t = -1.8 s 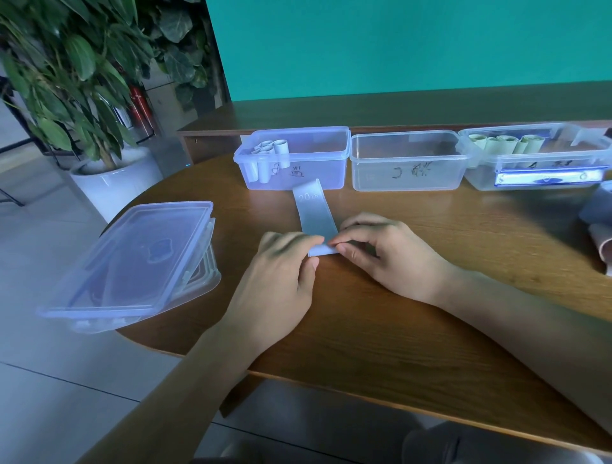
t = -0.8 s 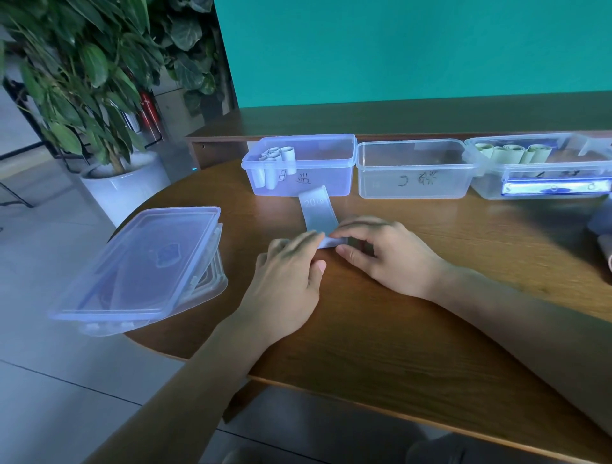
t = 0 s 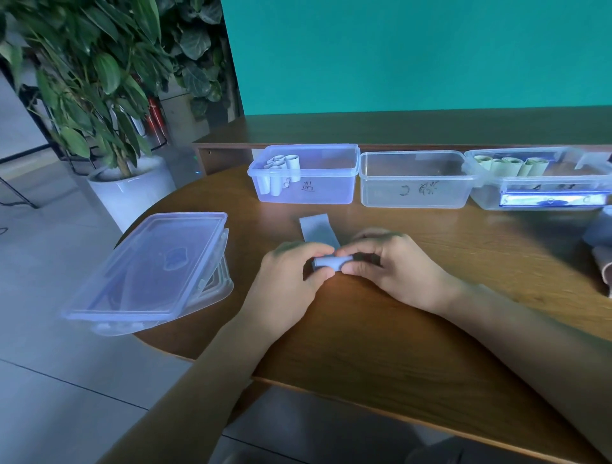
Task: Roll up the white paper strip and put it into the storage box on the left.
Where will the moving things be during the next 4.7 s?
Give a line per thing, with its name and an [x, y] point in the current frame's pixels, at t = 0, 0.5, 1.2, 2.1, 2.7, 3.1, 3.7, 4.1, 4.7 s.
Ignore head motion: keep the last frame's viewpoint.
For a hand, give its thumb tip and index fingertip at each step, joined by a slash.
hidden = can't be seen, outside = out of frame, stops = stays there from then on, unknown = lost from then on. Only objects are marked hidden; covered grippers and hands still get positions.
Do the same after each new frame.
white paper strip: [325, 249] [326, 263] [326, 267] [324, 259] [322, 250] [321, 244] [321, 237] [323, 230] [322, 214]
left hand: [331, 266]/[332, 244] [328, 280]/[328, 270] [322, 285]/[323, 273] [317, 269]/[321, 259] [315, 260]/[318, 241] [313, 256]/[315, 239] [312, 245]/[315, 229] [314, 236]/[317, 219] [318, 215]/[317, 210]
right hand: [347, 267]/[335, 254] [347, 284]/[345, 278] [342, 287]/[339, 280] [340, 266]/[332, 258] [338, 258]/[328, 247] [336, 244]/[327, 239] [333, 233]/[324, 228] [330, 234]/[324, 218] [331, 223]/[324, 205]

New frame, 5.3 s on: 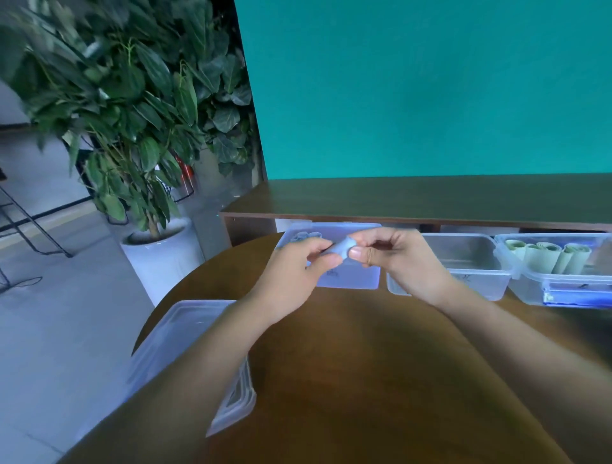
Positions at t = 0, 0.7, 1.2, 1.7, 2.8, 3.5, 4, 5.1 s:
white paper strip: [341, 249] [312, 248] [308, 259] [313, 261] [315, 259] [315, 256] [319, 253] [322, 257]
left hand: [337, 254]/[337, 250] [281, 232]/[283, 231] [283, 239]/[286, 243] [283, 235]/[284, 239] [286, 238]/[288, 239] [285, 237]/[288, 239] [285, 231]/[289, 234] [470, 351]/[468, 333]
right hand: [352, 254]/[350, 245] [311, 240]/[320, 234] [302, 251]/[312, 250] [315, 256]/[314, 251] [316, 248]/[322, 247] [316, 251]/[322, 242] [325, 248]/[327, 240] [526, 364]/[531, 374]

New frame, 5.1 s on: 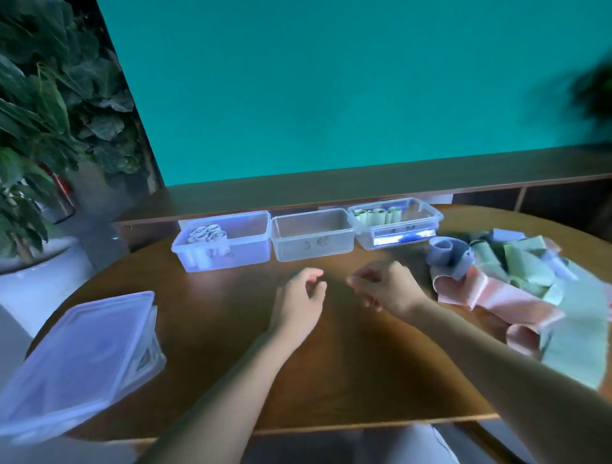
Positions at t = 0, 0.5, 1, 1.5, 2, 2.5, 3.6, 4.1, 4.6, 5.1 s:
white paper strip: [449, 255] [449, 255] [454, 254] [385, 272] [268, 295] [240, 292] [229, 304] [230, 305] [240, 314] [240, 322]
left hand: [322, 281]/[322, 271] [412, 268]/[412, 257] [433, 255]/[435, 252] [348, 277]/[348, 275] [225, 309]/[232, 303] [217, 299]/[225, 303] [208, 327]/[208, 332] [211, 360]/[207, 353] [264, 370]/[263, 366] [268, 373]/[267, 358]
right hand: [351, 279]/[355, 284] [439, 274]/[434, 283] [450, 269]/[444, 278] [391, 276]/[398, 272] [290, 293]/[293, 280] [261, 293]/[258, 277] [261, 286]/[260, 291] [273, 304]/[270, 292] [256, 268]/[259, 269] [256, 277]/[256, 272]

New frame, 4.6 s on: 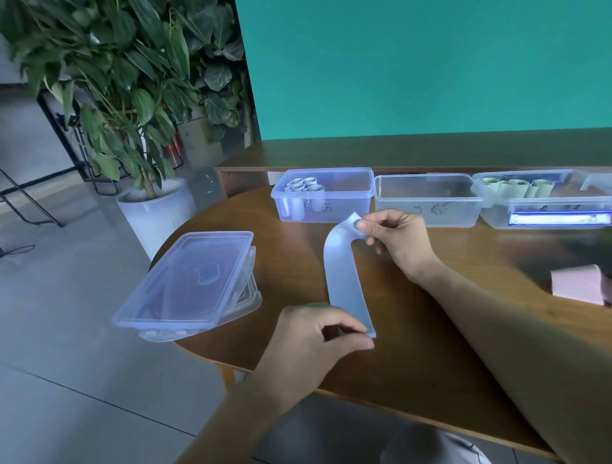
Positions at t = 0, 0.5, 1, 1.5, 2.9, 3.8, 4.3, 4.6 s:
white paper strip: [342, 270] [348, 277] [347, 283] [349, 293] [346, 290] stops
left hand: [372, 336]/[369, 331] [376, 340]/[374, 324] [362, 357]/[361, 347] [356, 362]/[350, 358] [345, 344]/[350, 343] [351, 331]/[337, 333] [354, 341]/[356, 338] [352, 327]/[355, 328]
right hand: [361, 225]/[363, 227] [358, 236]/[357, 231] [362, 304]/[358, 299] [379, 370]/[378, 355] [369, 346]/[361, 348] [368, 337]/[389, 339] [366, 330]/[371, 332] [369, 341]/[368, 337]

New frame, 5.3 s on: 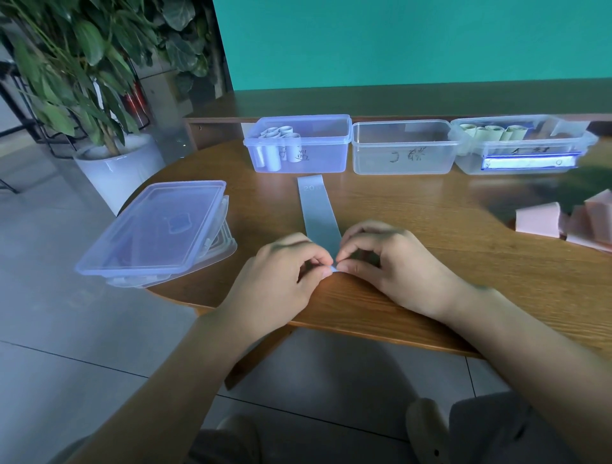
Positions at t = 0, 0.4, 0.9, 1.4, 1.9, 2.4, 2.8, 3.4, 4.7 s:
white paper strip: [319, 222] [320, 220] [319, 217] [318, 212] [318, 210] stops
left hand: [329, 266]/[329, 264] [329, 263]/[329, 250] [325, 248]/[329, 246] [326, 245]/[327, 242] [325, 242]/[323, 236] [323, 242]/[324, 233] [323, 240]/[322, 234] [322, 241]/[326, 231] [316, 231]/[321, 220]
right hand: [341, 267]/[339, 266] [340, 262]/[338, 261] [338, 258]/[335, 253] [338, 243]/[335, 243] [339, 243]/[332, 240] [337, 245]/[327, 227] [344, 248]/[338, 234] [345, 235]/[340, 234] [334, 234]/[327, 228]

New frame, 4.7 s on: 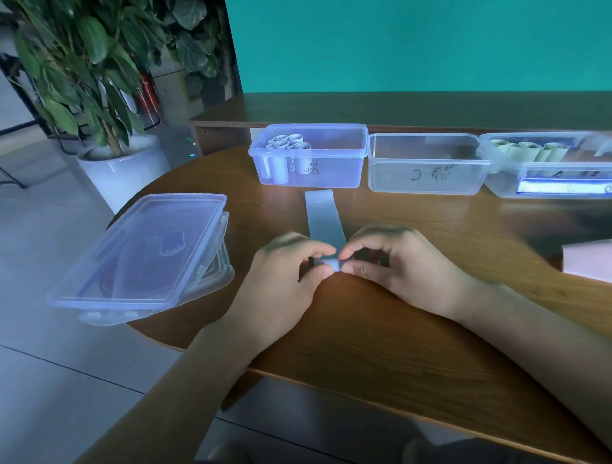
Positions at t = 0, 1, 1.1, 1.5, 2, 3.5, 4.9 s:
white paper strip: [326, 232] [325, 224] [324, 223] [325, 221] [332, 246] [329, 238] [331, 247]
left hand: [325, 261]/[331, 248] [331, 245]/[331, 231] [333, 243]/[330, 235] [324, 240]/[323, 225] [327, 259]/[329, 252] [320, 252]/[322, 228] [320, 254]/[325, 244]
right hand: [346, 266]/[338, 258] [341, 249]/[330, 232] [341, 248]/[332, 232] [340, 242]/[331, 228] [353, 263]/[350, 255] [344, 253]/[333, 237] [343, 246]/[337, 239]

